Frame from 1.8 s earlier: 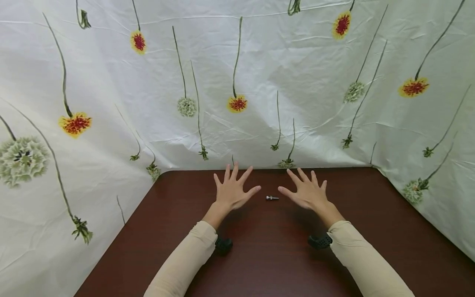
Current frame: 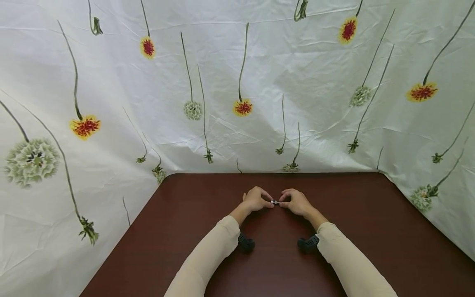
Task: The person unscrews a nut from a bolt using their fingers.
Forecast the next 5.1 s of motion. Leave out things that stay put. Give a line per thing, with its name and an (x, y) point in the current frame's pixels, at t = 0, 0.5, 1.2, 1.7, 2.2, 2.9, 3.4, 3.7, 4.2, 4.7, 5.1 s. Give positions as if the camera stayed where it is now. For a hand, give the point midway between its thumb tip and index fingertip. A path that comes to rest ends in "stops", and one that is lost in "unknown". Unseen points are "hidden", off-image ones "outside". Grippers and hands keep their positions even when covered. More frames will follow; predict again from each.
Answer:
metal bolt: (276, 203) (276, 203) (275, 190) (277, 184) stops
small silver nut: (275, 203) (275, 203) (274, 190) (277, 184) stops
left hand: (264, 203) (264, 202) (263, 189) (266, 184) stops
right hand: (270, 203) (270, 203) (269, 190) (268, 182) stops

